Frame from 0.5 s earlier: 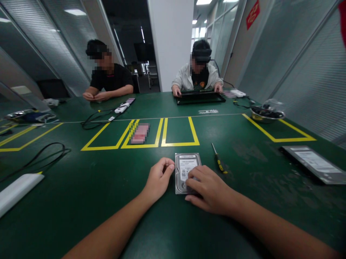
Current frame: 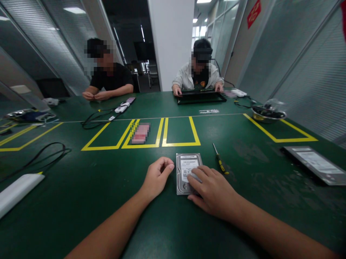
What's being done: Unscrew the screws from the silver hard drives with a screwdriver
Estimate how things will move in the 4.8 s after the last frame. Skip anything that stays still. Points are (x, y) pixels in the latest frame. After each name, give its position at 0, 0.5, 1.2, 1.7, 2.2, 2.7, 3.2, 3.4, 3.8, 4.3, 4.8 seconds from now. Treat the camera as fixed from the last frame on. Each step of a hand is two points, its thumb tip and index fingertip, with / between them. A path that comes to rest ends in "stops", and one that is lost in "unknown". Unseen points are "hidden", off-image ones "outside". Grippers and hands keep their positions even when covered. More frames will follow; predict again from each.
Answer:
black and yellow screwdriver: (220, 163) (220, 163) (220, 163) (220, 163) (220, 163) (220, 163) (217, 156) (217, 155) (221, 151) (225, 144) (205, 156)
left hand: (173, 164)/(173, 167) (177, 171)/(178, 173) (180, 181)/(181, 183) (180, 185)/(179, 189) (179, 186)/(179, 190) (177, 187)/(178, 188) stops
right hand: (191, 196)/(187, 178) (191, 192)/(186, 175) (191, 188)/(187, 171) (192, 188)/(186, 171) (192, 188)/(186, 171) (200, 171)/(197, 167) (218, 162)/(219, 159) (219, 165)/(218, 159) (221, 153)/(223, 149) (227, 142)/(226, 137) (207, 160)/(214, 141)

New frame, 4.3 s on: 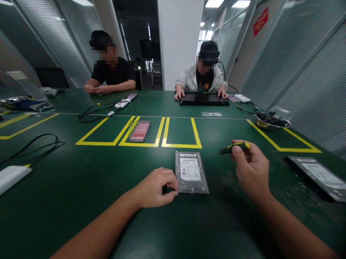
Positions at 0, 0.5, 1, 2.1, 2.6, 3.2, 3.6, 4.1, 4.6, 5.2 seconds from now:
black and yellow screwdriver: (231, 149) (213, 162) (189, 166) (189, 167) (182, 170) (183, 171) (179, 172) (192, 175) (192, 172) (190, 172)
right hand: (233, 147)/(232, 142) (214, 166)/(225, 146) (188, 170)/(189, 155) (188, 171)/(191, 158) (186, 174)/(181, 161) (183, 178)/(180, 164) (183, 176)/(174, 164) (193, 181)/(195, 174) (197, 177)/(193, 170) (199, 176)/(191, 170)

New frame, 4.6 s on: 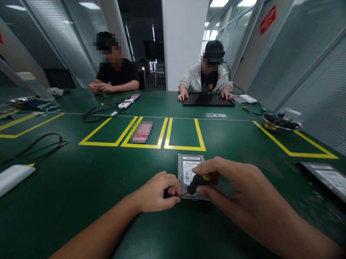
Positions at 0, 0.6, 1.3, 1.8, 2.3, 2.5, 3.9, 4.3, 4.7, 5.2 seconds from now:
black and yellow screwdriver: (198, 181) (195, 181) (197, 181) (194, 181) (190, 180) (188, 178) (186, 179) stops
right hand: (202, 186)/(199, 178) (205, 185)/(196, 178) (207, 183)/(198, 175) (201, 184)/(194, 178) (194, 184)/(186, 174) (195, 181)/(188, 169) (192, 184)/(185, 174) (191, 187)/(186, 175) (192, 184)/(187, 175) (194, 185)/(184, 174)

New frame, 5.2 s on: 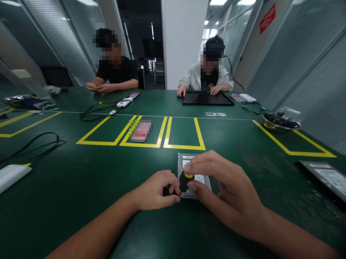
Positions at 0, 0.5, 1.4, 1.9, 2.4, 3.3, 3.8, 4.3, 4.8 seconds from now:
right hand: (194, 185)/(185, 173) (193, 187)/(186, 174) (195, 183)/(186, 175) (193, 184)/(187, 174) (192, 182)/(192, 175) (190, 184)/(188, 171) (191, 185)/(186, 169) (187, 190)/(185, 172) (187, 191)/(183, 172)

